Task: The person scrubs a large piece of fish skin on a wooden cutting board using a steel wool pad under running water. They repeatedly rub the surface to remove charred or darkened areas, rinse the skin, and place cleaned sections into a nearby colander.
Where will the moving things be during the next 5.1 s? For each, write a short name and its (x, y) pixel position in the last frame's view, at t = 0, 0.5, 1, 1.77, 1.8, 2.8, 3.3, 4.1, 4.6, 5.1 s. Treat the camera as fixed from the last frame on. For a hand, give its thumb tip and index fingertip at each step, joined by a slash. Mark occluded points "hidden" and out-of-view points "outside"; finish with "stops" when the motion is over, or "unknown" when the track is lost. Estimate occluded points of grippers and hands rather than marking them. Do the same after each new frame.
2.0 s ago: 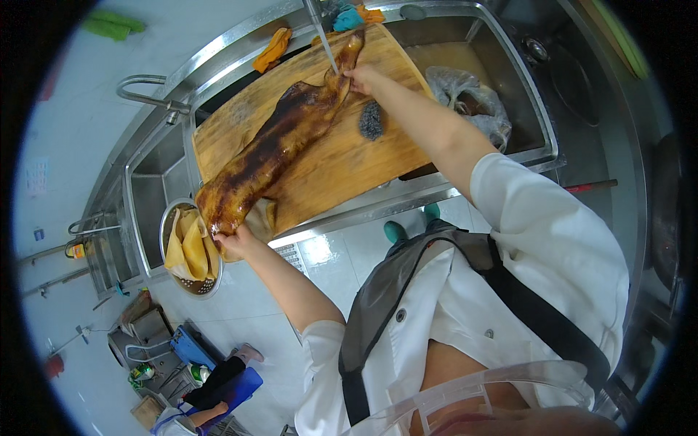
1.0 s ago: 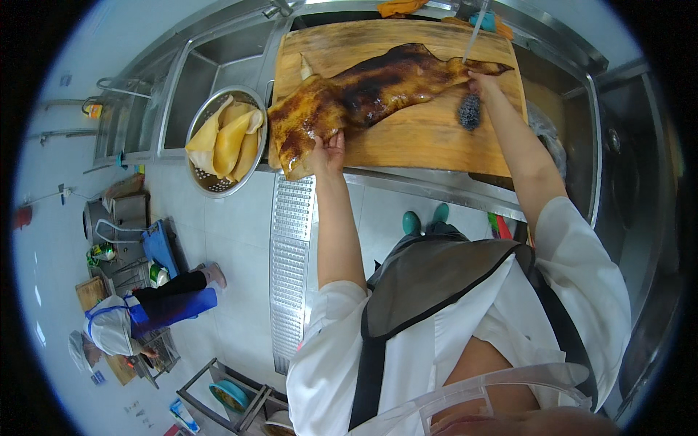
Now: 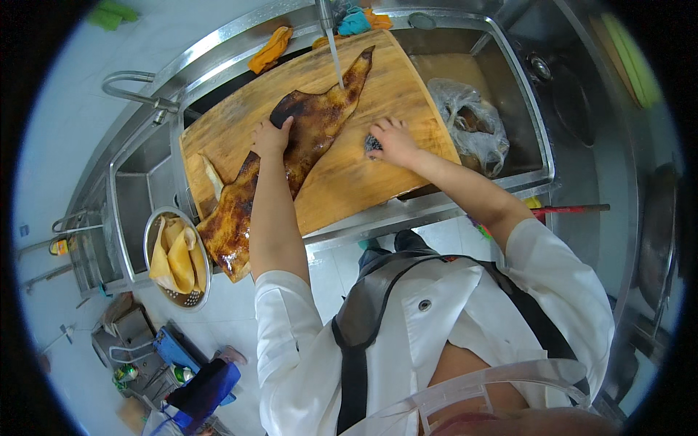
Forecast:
large charred yellow-brown skin: (290, 158) (286, 174) (276, 175) (276, 176) (277, 175) (277, 174) (276, 174) (274, 171) stops
steel wool pad: (374, 143) (336, 96) (327, 104) (309, 112) (310, 109) (363, 61) (356, 71) (344, 74) (338, 81) (339, 77)
left hand: (291, 119)/(264, 118) (275, 146)/(257, 144) (328, 133)/(310, 116) (337, 131)/(315, 115) (337, 132)/(314, 115) (340, 127)/(331, 110) (339, 125)/(317, 107) unknown
right hand: (372, 154)/(372, 131) (334, 108)/(337, 87) (328, 107)/(322, 98) (316, 106)/(316, 97) (319, 103)/(319, 94) (352, 74)/(350, 65) (347, 83)/(347, 74) (337, 86)/(340, 78) (336, 83)/(339, 75) (338, 82)/(343, 72)

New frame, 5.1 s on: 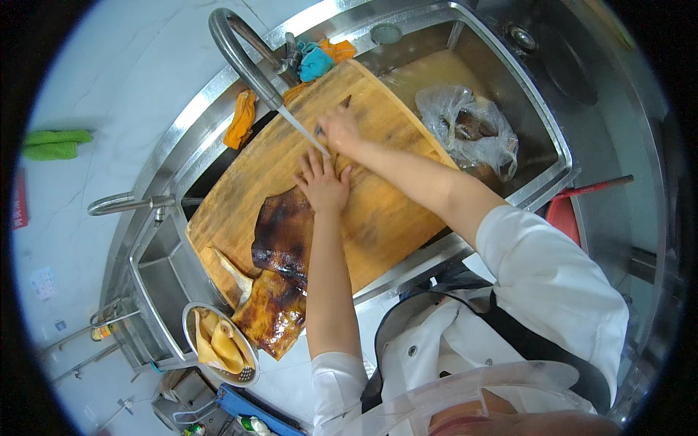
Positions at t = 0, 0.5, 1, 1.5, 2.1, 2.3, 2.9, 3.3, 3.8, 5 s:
steel wool pad: (321, 130) (315, 129) (330, 102) (341, 95) (348, 80) (332, 114) (318, 145) (325, 137) (331, 142) (344, 119)
right hand: (323, 132)/(325, 119) (317, 127)/(317, 116) (333, 109)/(328, 96) (341, 104)/(339, 91) (341, 87)/(347, 76) (321, 122)/(329, 109) (314, 153)/(314, 139) (320, 144)/(325, 130) (326, 146)/(326, 132) (342, 125)/(344, 112)

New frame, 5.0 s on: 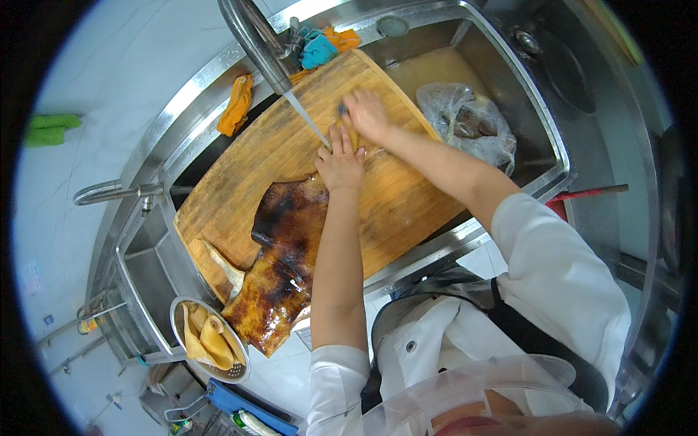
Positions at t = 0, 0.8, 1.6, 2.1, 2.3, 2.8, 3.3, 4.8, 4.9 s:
steel wool pad: (344, 110) (339, 96) (320, 125) (321, 127) (285, 182) (292, 175) (266, 181) (270, 169) (307, 156)
left hand: (361, 150)/(340, 130) (336, 173)/(307, 156) (333, 195)/(295, 192) (334, 195)/(296, 191) (337, 195)/(299, 189) (339, 186)/(300, 180) unknown
right hand: (341, 116)/(344, 103) (340, 108)/(343, 93) (307, 137)/(311, 135) (315, 141)/(316, 127) (289, 179)/(285, 164) (294, 172)/(292, 157) (274, 182)/(266, 172) (277, 172)/(272, 161) (307, 162)/(299, 150)

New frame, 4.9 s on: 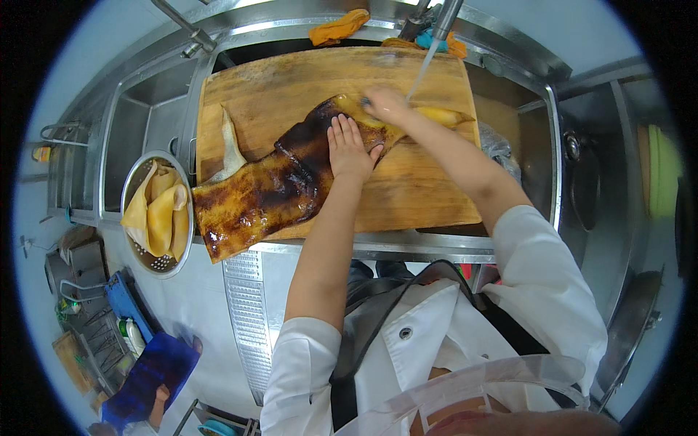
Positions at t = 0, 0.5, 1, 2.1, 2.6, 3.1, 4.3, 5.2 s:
large charred yellow-brown skin: (308, 163) (311, 158) (324, 141) (317, 142) (319, 140) (320, 138) stops
steel wool pad: (368, 104) (425, 117) (431, 79) (376, 135) (402, 103) (389, 85) (352, 92) (370, 95)
left hand: (377, 145)/(347, 118) (379, 147)/(352, 119) stops
right hand: (365, 108)/(364, 95) (418, 122)/(414, 107) (427, 83)/(435, 66) (381, 126)/(389, 116) (403, 104)/(410, 97) (385, 84)/(393, 78) (351, 96)/(354, 82) (365, 91)/(369, 79)

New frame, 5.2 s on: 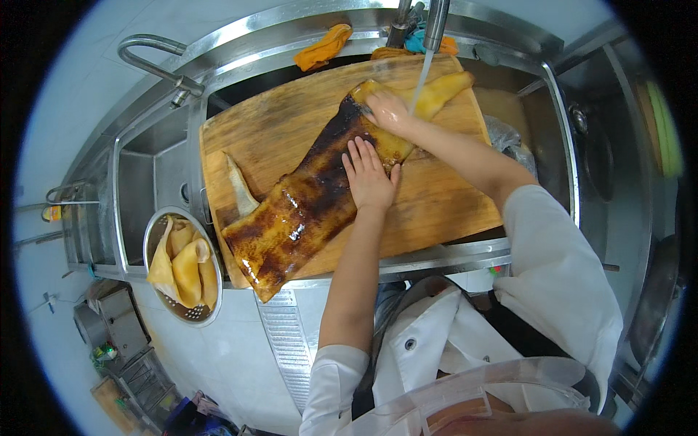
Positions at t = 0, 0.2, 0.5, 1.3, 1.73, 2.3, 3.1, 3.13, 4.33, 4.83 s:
steel wool pad: (372, 112) (345, 76) (362, 85) (323, 125) (315, 133) (345, 96) (347, 113) (372, 101) (311, 135) (310, 129)
right hand: (366, 109)/(368, 96) (346, 83)/(350, 74) (362, 85)/(368, 78) (326, 120)/(325, 111) (315, 134)/(315, 122) (340, 106)/(341, 93) (353, 117)/(354, 101) (367, 106)/(369, 90) (314, 137)/(315, 122) (311, 134)/(313, 121)

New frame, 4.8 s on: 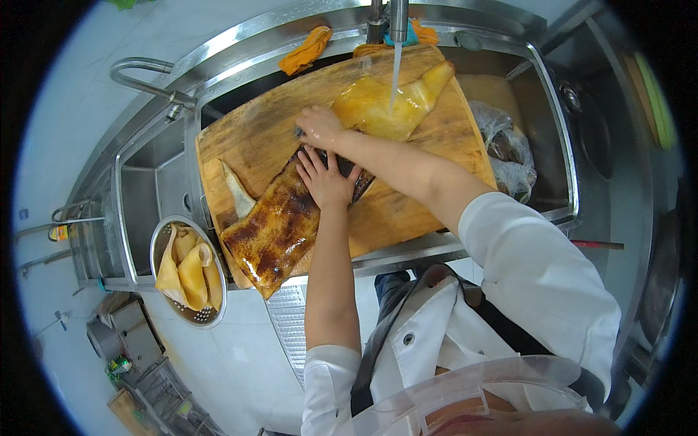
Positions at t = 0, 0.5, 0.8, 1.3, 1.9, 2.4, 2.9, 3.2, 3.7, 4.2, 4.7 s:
large charred yellow-brown skin: (321, 174) (330, 168) (329, 166) (353, 161) (352, 165) (352, 168) (354, 161) (348, 167) (349, 165) hidden hidden
steel wool pad: (300, 132) (399, 84) (401, 90) (407, 83) (359, 121) (354, 125) (385, 103) (366, 119) (351, 116) (329, 120) (315, 123)
right hand: (301, 137)/(302, 123) (384, 89)/(383, 78) (395, 92)/(394, 81) (405, 88)/(410, 71) (365, 122)/(365, 113) (360, 120)/(357, 115) (391, 106)/(389, 96) (371, 124)/(372, 110) (354, 121)/(354, 109) (336, 120)/(340, 117) (320, 126)/(321, 115)

